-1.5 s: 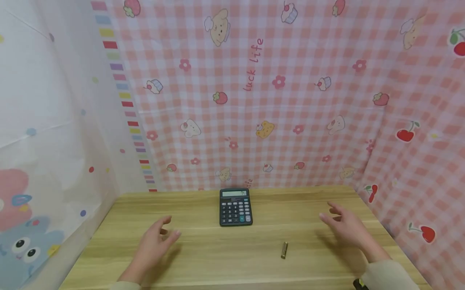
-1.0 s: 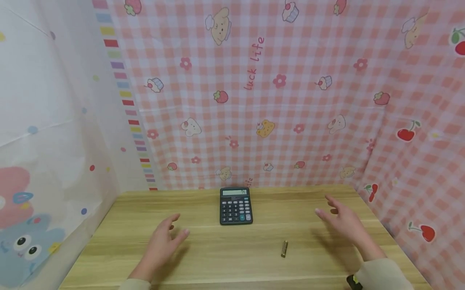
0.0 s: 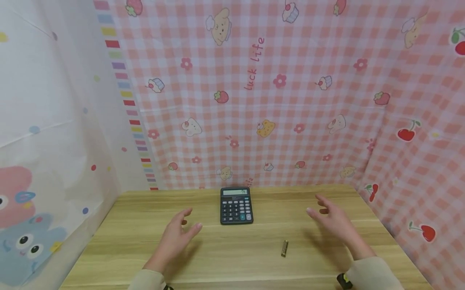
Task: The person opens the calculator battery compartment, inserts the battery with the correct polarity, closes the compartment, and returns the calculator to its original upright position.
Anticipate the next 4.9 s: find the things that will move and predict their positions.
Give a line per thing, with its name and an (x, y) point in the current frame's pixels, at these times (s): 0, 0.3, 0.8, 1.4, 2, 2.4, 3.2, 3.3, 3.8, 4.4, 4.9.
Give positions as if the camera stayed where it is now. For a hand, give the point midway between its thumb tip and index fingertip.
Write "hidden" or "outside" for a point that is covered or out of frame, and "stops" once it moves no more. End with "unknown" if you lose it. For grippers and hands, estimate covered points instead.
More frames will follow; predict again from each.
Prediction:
left hand: (198, 212) (197, 212) (199, 211) (201, 211) (204, 210) (205, 211) (208, 212) (208, 212) (210, 213) (213, 213) (214, 214)
right hand: (306, 199) (303, 199) (301, 198) (298, 198) (294, 198) (293, 199) (288, 201) (288, 201) (284, 202) (282, 203) (277, 203)

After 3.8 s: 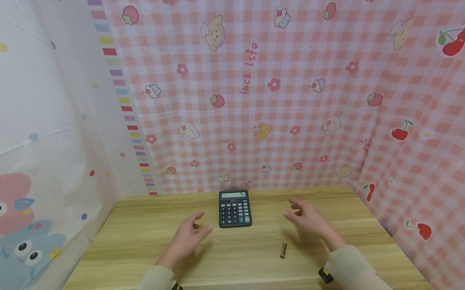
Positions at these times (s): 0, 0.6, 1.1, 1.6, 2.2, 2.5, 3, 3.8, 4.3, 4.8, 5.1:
left hand: (209, 215) (211, 216) (213, 216) (214, 216) (215, 216) (215, 216) (217, 215) (219, 214) (216, 212) (218, 210) (219, 209)
right hand: (282, 203) (280, 205) (275, 205) (271, 204) (264, 204) (263, 205) (258, 204) (255, 204) (250, 205) (247, 206) (246, 205)

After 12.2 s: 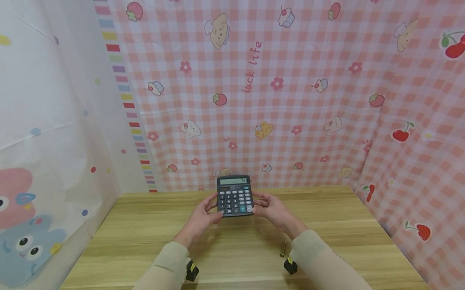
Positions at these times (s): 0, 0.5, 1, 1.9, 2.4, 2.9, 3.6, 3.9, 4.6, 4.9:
black desktop calculator: (235, 196) (236, 196) (236, 196) (238, 198) (239, 200) (240, 205) (240, 206) (240, 209) (241, 212) (241, 213)
left hand: (220, 200) (221, 201) (220, 202) (221, 203) (222, 206) (223, 211) (222, 213) (222, 215) (223, 219) (222, 220)
right hand: (250, 198) (251, 198) (251, 198) (253, 195) (255, 196) (256, 201) stops

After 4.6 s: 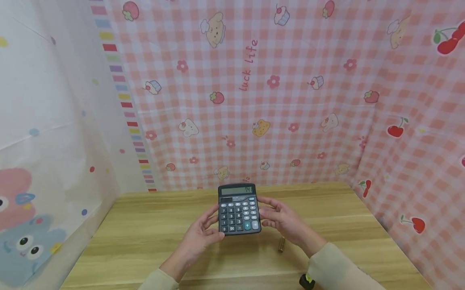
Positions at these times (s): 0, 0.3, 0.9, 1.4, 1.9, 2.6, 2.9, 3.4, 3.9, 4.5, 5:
black desktop calculator: (239, 209) (239, 210) (240, 215) (242, 220) (241, 222) (238, 219) stops
left hand: (221, 216) (221, 218) (222, 222) (223, 225) (221, 227) (215, 220) stops
right hand: (255, 202) (254, 202) (255, 199) (256, 201) (256, 204) (256, 207) stops

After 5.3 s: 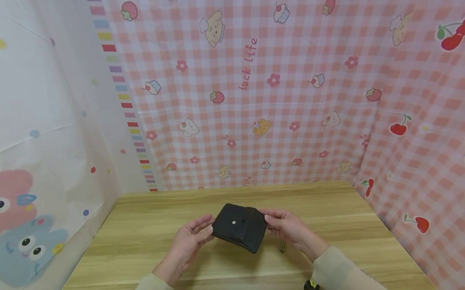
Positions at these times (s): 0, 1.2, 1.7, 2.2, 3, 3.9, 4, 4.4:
black desktop calculator: (240, 227) (242, 232) (243, 234) (243, 236) (245, 238) (245, 244) stops
left hand: (213, 218) (218, 229) (220, 235) (218, 230) stops

